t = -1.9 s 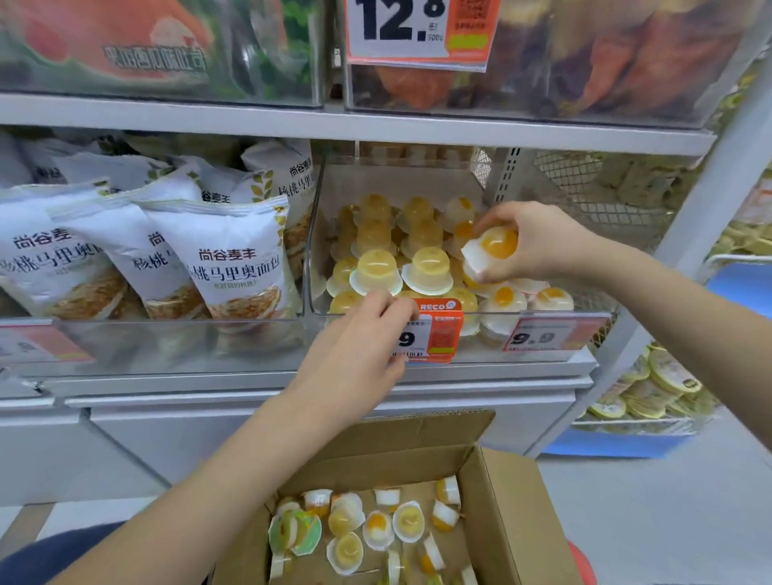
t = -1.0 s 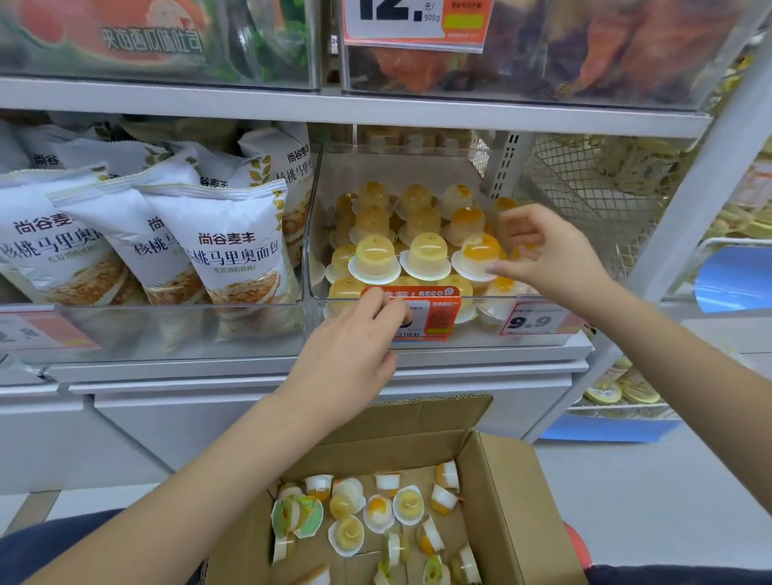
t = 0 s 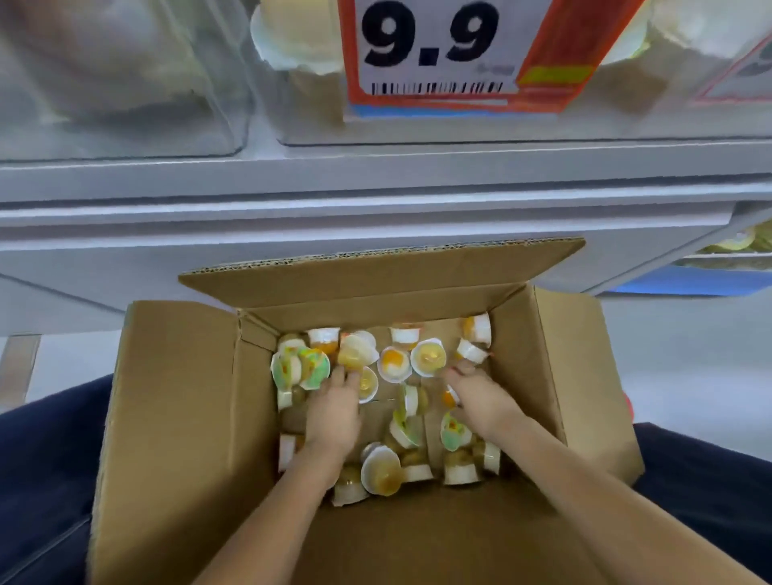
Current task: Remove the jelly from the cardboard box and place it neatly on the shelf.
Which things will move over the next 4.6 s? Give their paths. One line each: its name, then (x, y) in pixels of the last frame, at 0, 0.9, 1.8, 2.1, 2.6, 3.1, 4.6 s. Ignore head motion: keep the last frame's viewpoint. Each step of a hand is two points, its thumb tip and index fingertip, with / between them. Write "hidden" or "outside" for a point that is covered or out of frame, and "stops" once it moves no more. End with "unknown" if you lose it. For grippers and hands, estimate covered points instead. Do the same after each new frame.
orange and white jelly cup: (451, 396) (467, 379) (453, 376) (456, 371) (501, 289) hidden outside
orange and white jelly cup: (393, 363) (393, 363) (395, 361) (395, 360) (415, 291) (560, 163) outside
orange and white jelly cup: (358, 346) (358, 345) (368, 341) (391, 366) stops
left hand: (355, 404)/(358, 371) (366, 357)/(341, 341) (386, 370)/(401, 342) (403, 374)/(395, 345) (420, 269)/(449, 277) unknown
right hand: (454, 404)/(434, 365) (457, 368)/(464, 369) (464, 360)/(441, 372) (466, 354)/(442, 368) (492, 268)/(496, 256) unknown

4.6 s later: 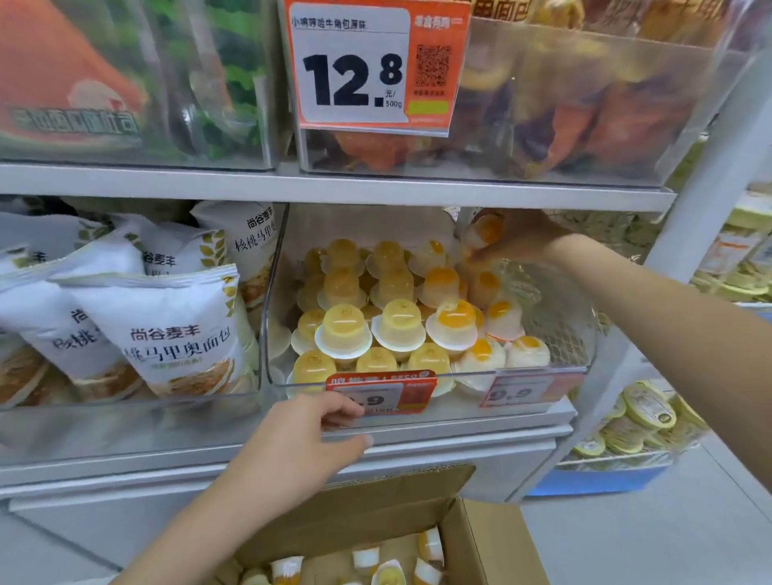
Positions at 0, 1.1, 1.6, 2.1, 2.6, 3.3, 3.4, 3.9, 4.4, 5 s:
orange and white jelly cup: (485, 229) (473, 256) stops
orange and white jelly cup: outside outside outside outside (323, 582) (351, 521) (369, 528) (413, 538) (430, 584) (428, 539)
orange and white jelly cup: (365, 557) (365, 557) (365, 557) (365, 557) (366, 557) (401, 517) (414, 525) (470, 526) (469, 528) (475, 512)
left hand: (375, 430)/(373, 400) (352, 489)/(359, 459) outside outside/(351, 566) (324, 569)/(322, 566) (370, 554)/(366, 492) (403, 561)/(396, 473) (445, 554)/(458, 497) (471, 580)/(476, 528) (455, 522)/(462, 504)
right hand: (468, 261)/(475, 223) (495, 345)/(487, 300) outside (429, 582)/(403, 549) (351, 559)/(374, 554) (395, 547)/(396, 498) (406, 552)/(396, 497) (462, 566)/(430, 471) outside/(421, 471) (448, 568)/(428, 459)

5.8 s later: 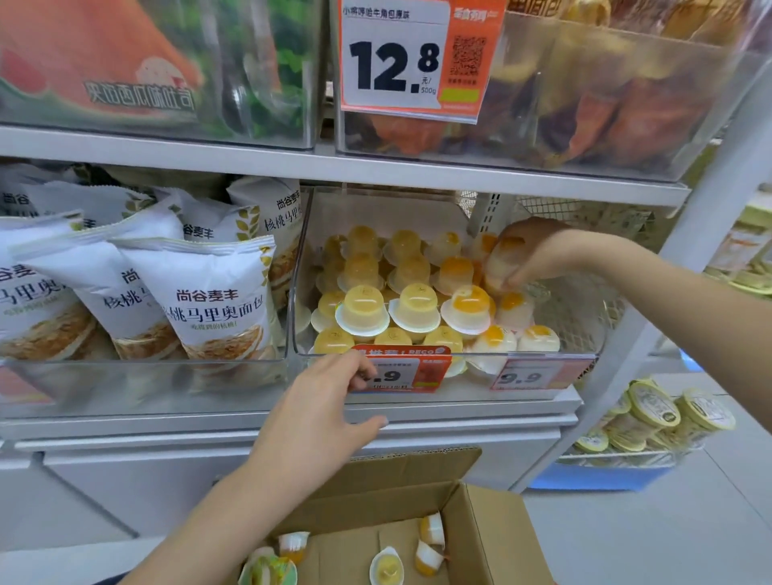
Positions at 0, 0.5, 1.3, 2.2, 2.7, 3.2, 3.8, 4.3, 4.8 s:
orange and white jelly cup: (508, 256) (498, 269) (498, 277) stops
orange and white jelly cup: (293, 545) (293, 545) (293, 545) (293, 545) (294, 547) (306, 551) (365, 523) (428, 511) (442, 492)
orange and white jelly cup: (428, 558) (428, 558) (428, 558) (425, 555) (423, 554) (421, 570) (416, 520) (478, 519) (488, 488)
left hand: (392, 418)/(382, 378) (389, 415)/(382, 377) (367, 455)/(363, 421) outside/(268, 564) (304, 550)/(271, 541) (312, 560)/(293, 545) (367, 558)/(358, 517) (460, 534)/(469, 491) (484, 485)/(489, 486)
right hand: (490, 295)/(495, 245) (493, 303)/(487, 260) (525, 377)/(517, 340) (419, 584)/(405, 555) (431, 565)/(427, 535) (415, 575)/(416, 561) (404, 542)/(427, 491) (448, 562)/(445, 473) (460, 540)/(449, 449)

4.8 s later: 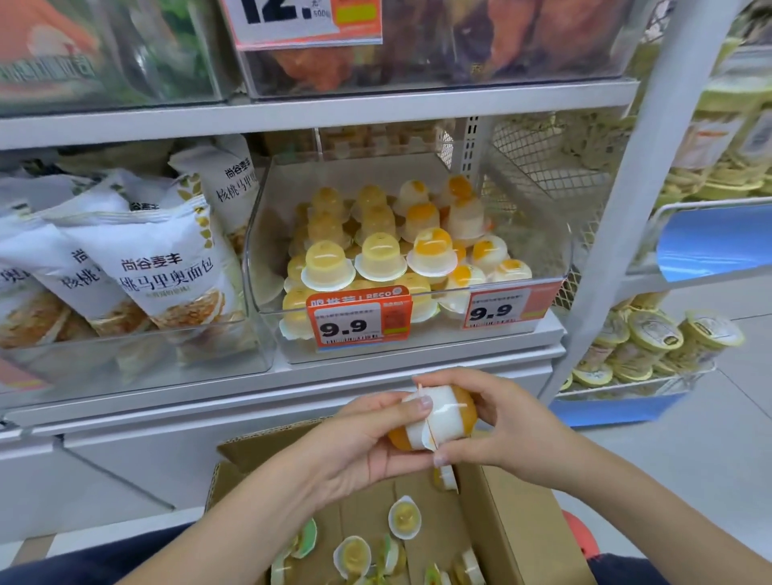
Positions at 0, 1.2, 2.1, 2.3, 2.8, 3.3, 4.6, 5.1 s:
orange and white jelly cup: (410, 423) (489, 236) (476, 260) (476, 259) hidden hidden hidden hidden
orange and white jelly cup: (451, 414) (505, 220) (485, 243) (485, 242) (481, 248) stops
green-lidded yellow jelly cup: hidden hidden hidden hidden hidden hidden (372, 458) (347, 415)
green-lidded yellow jelly cup: (435, 584) (435, 584) (435, 584) (435, 584) (435, 584) (435, 584) (412, 452) (387, 406)
left hand: (443, 409)/(455, 412) (339, 386)/(352, 339) (333, 382)/(353, 335) (332, 383)/(352, 335) (333, 401)/(349, 352) (305, 556)/(333, 532) (380, 492)/(385, 438) (372, 433)/(400, 396)
right hand: (428, 463)/(412, 383) (489, 257)/(484, 210) (482, 277)/(460, 225) (483, 280)/(463, 223) (486, 268)/(475, 216) (440, 559)/(415, 523) (403, 481)/(393, 408) (380, 439)/(359, 378)

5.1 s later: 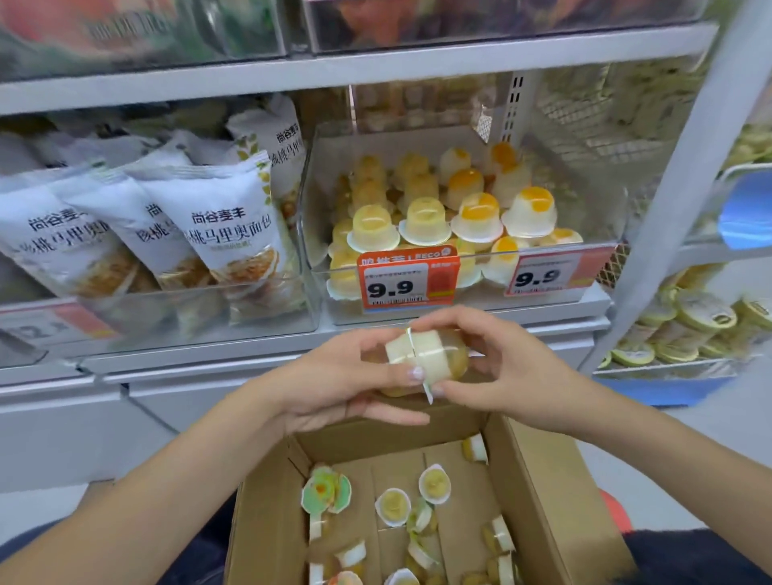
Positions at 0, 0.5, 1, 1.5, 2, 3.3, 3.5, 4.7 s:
green-lidded yellow jelly cup: (402, 363) (407, 342) (421, 301) (405, 141) (384, 170) hidden hidden hidden
green-lidded yellow jelly cup: (440, 357) (448, 327) (463, 285) (416, 119) (382, 149) hidden hidden (389, 157)
green-lidded yellow jelly cup: (393, 507) (393, 507) (393, 507) (393, 507) (393, 507) (393, 507) (393, 500) (396, 348)
green-lidded yellow jelly cup: (434, 484) (434, 484) (434, 484) (434, 484) (434, 484) (434, 484) (434, 484) (449, 337)
left hand: (426, 380)/(449, 352) (444, 357)/(445, 327) (400, 293)/(408, 294) (369, 277)/(346, 288) (370, 267)/(336, 283) (357, 525)/(371, 506) (382, 529)/(390, 490) (389, 330)/(414, 335)
right hand: (431, 389)/(412, 331) (426, 379)/(409, 305) (434, 325)/(431, 260) (388, 150)/(407, 112) (385, 182)/(374, 141) (465, 527)/(448, 485) (466, 506)/(443, 472) (461, 318)/(445, 330)

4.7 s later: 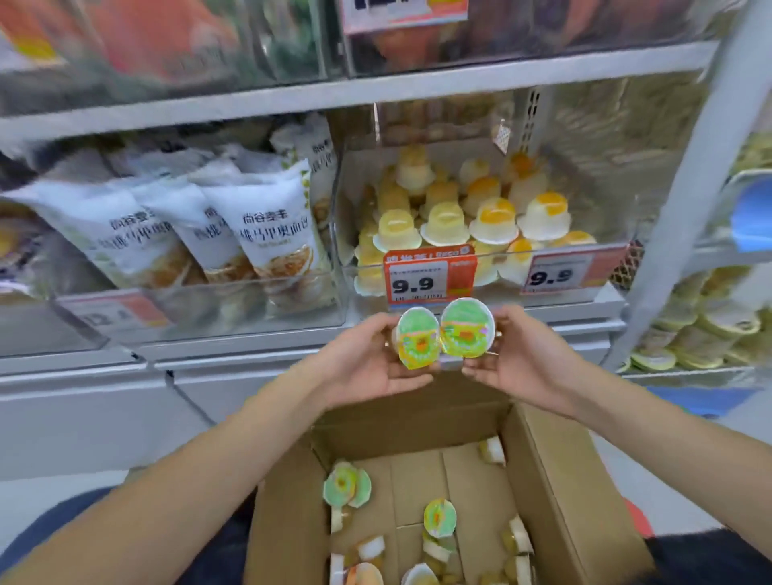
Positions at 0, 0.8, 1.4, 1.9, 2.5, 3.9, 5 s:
green-lidded yellow jelly cup: (417, 338) (419, 313) (425, 260) (414, 186) (410, 202) hidden hidden
green-lidded yellow jelly cup: (467, 328) (455, 304) (467, 250) (423, 168) (416, 184) hidden hidden
green-lidded yellow jelly cup: (440, 519) (440, 519) (440, 519) (440, 519) (440, 519) (429, 510) (438, 502)
orange and white jelly cup: (372, 549) hidden hidden hidden hidden (372, 531) (396, 500)
green-lidded yellow jelly cup: (339, 487) (339, 487) (339, 487) (339, 487) (339, 487) (339, 487) (354, 463)
left hand: (412, 321)/(434, 328) (437, 304)/(446, 290) (433, 280)/(427, 281) (392, 306)/(389, 279) (394, 312)/(387, 279) (387, 534)/(359, 535) (371, 472)/(340, 473)
right hand: (478, 311)/(463, 322) (423, 334)/(417, 271) (431, 279)/(430, 229) (405, 202)/(420, 161) (409, 214)/(415, 160) (433, 532)/(432, 496) (437, 525)/(443, 495)

